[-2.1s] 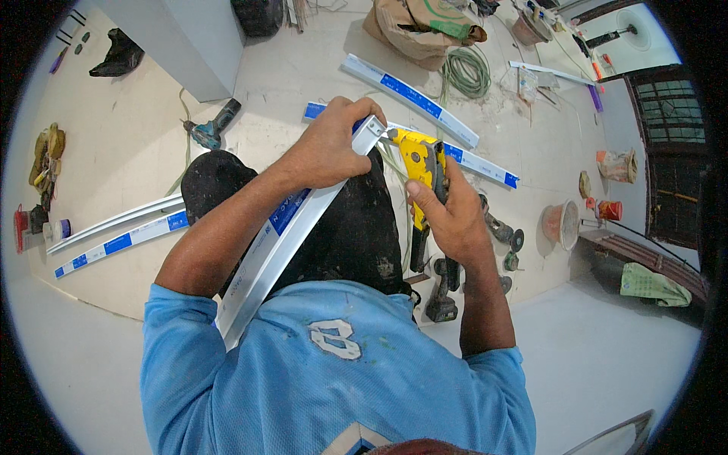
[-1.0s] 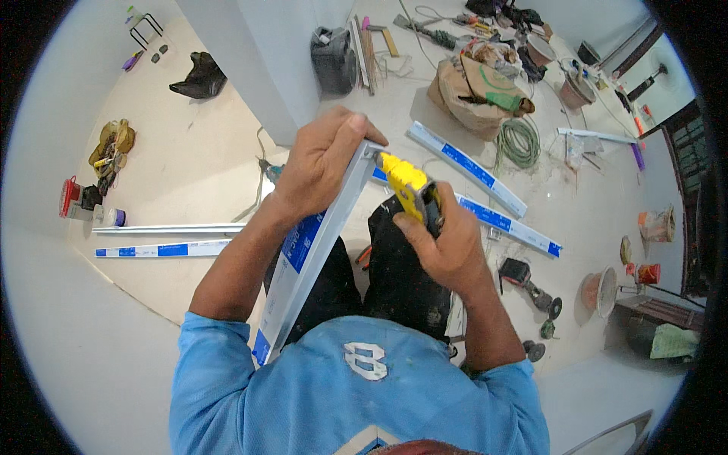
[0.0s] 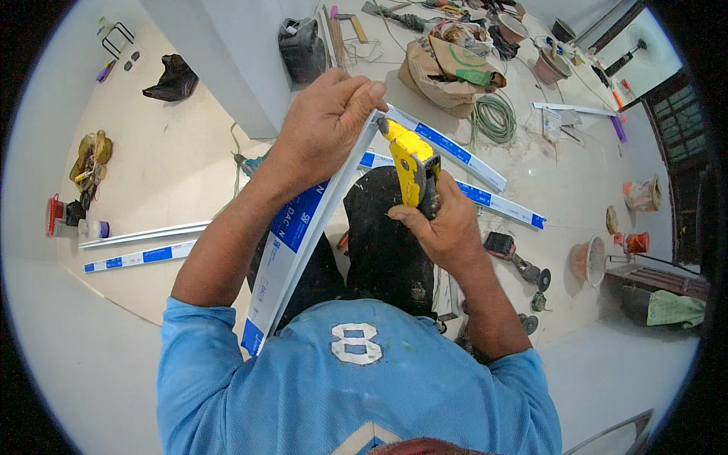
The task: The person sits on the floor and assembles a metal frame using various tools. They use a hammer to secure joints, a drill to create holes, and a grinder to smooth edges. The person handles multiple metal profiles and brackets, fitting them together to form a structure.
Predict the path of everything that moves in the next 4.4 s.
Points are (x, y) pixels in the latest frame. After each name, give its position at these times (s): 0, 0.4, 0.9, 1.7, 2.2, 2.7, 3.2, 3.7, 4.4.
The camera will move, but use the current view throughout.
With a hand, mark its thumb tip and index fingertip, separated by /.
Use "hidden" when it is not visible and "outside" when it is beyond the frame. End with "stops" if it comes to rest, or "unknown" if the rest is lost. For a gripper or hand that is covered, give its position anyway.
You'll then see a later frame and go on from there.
yellow hand rivet gun: (415, 168) (422, 184) (400, 168) (416, 173) (408, 179) (409, 171) (416, 169) (409, 167) (404, 164)
short aluminium profile with end bracket: (303, 227) (299, 241) (288, 229) (293, 232) (294, 235) (293, 231) (291, 232) (291, 227) (286, 232)
left hand: (375, 92)/(374, 111) (370, 116)/(367, 134) (351, 96)/(351, 114) (354, 93)/(359, 112) (352, 103)/(358, 122) (350, 99)/(356, 119) (357, 102)/(364, 121) (339, 95)/(347, 115) (341, 101)/(350, 121)
right hand: (391, 210)/(419, 183) (427, 226)/(424, 196) (390, 207)/(407, 173) (403, 231)/(423, 197) (396, 237)/(397, 206) (397, 215)/(420, 192) (411, 213)/(424, 179) (433, 225)/(435, 195) (372, 212)/(383, 194)

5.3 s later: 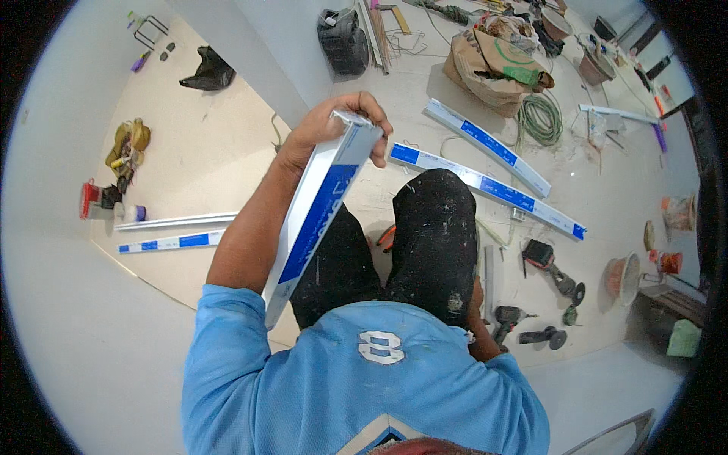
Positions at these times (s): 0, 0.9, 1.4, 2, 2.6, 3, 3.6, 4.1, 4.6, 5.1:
short aluminium profile with end bracket: (318, 205) (323, 194) (322, 203) (294, 252) (257, 208) (223, 205) (240, 171) (263, 131) (302, 157) (329, 161)
long aluminium profile with blue labels: (184, 231) (184, 231) (184, 231) (184, 231) (156, 194) (159, 178) (159, 142) (156, 135) (184, 147) (196, 161)
left hand: (335, 125)/(387, 114) (325, 104)/(345, 121) (332, 179)/(355, 183) (361, 189)/(367, 188) (269, 163)/(311, 144) (200, 182)/(218, 142) (252, 148)/(207, 107) (291, 120)/(249, 102) (299, 150)/(272, 104) (303, 134)/(288, 103)
right hand: (466, 279)/(468, 280) (460, 190)/(475, 175) (461, 189)/(468, 167) (344, 210)/(341, 200) (325, 202)/(320, 189) (293, 156)/(277, 141) (248, 83)/(220, 68) (243, 61)/(208, 51) (281, 86)/(257, 80) (309, 103)/(274, 106)

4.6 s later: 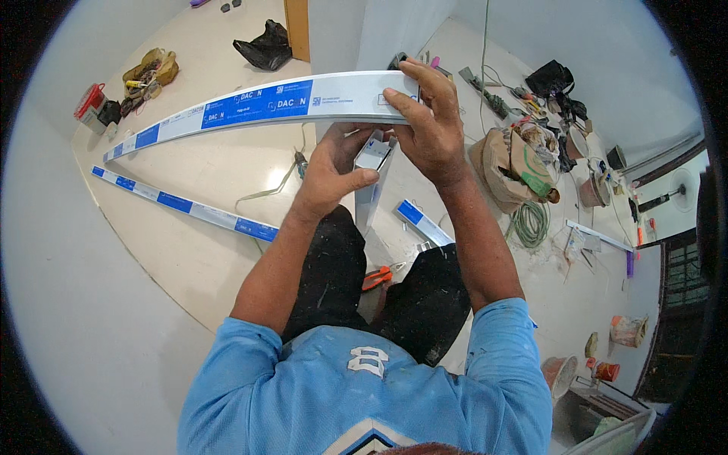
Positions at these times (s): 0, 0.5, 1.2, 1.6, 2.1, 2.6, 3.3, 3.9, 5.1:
short aluminium profile with end bracket: (371, 182) (383, 195) (382, 195) (382, 195) (383, 187) (383, 195) (401, 196) (378, 199) (416, 229)
long aluminium profile with blue labels: (256, 106) (261, 126) (268, 119) (276, 123) (276, 139) (271, 151) (256, 151) (265, 156) (300, 178)
left hand: (377, 175)/(364, 120) (375, 160)/(369, 125) (364, 146)/(362, 122) (347, 136)/(364, 114) (325, 162)/(346, 127) (310, 183)/(338, 146) (310, 168)/(334, 125) (304, 185)/(331, 150) (377, 221)/(380, 173)
right hand: (389, 112)/(384, 97) (407, 142)/(389, 129) (404, 147)/(395, 126) (411, 182)/(441, 135) (376, 201)/(393, 175) (381, 214)/(392, 188) (393, 225)/(404, 176) (350, 214)/(387, 174) (403, 212)/(424, 186)

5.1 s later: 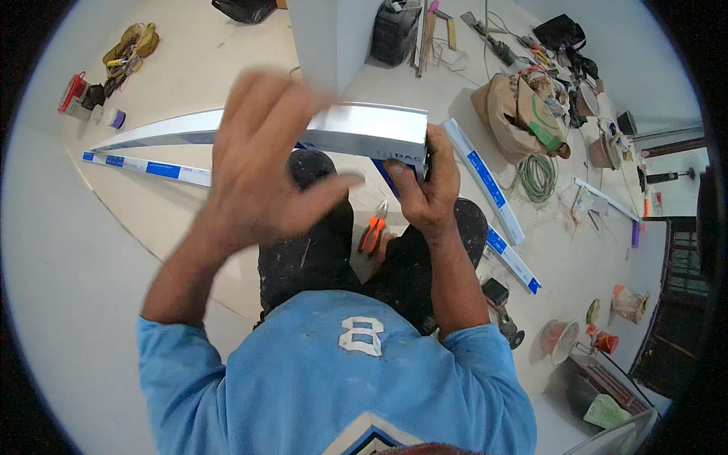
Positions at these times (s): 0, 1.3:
short aluminium profile with end bracket: (400, 176) (440, 168)
long aluminium profile with blue labels: (256, 127) (300, 119)
left hand: (349, 168)/(348, 112) (388, 163)/(392, 128)
right hand: (384, 156)/(408, 125) (403, 176)/(430, 132)

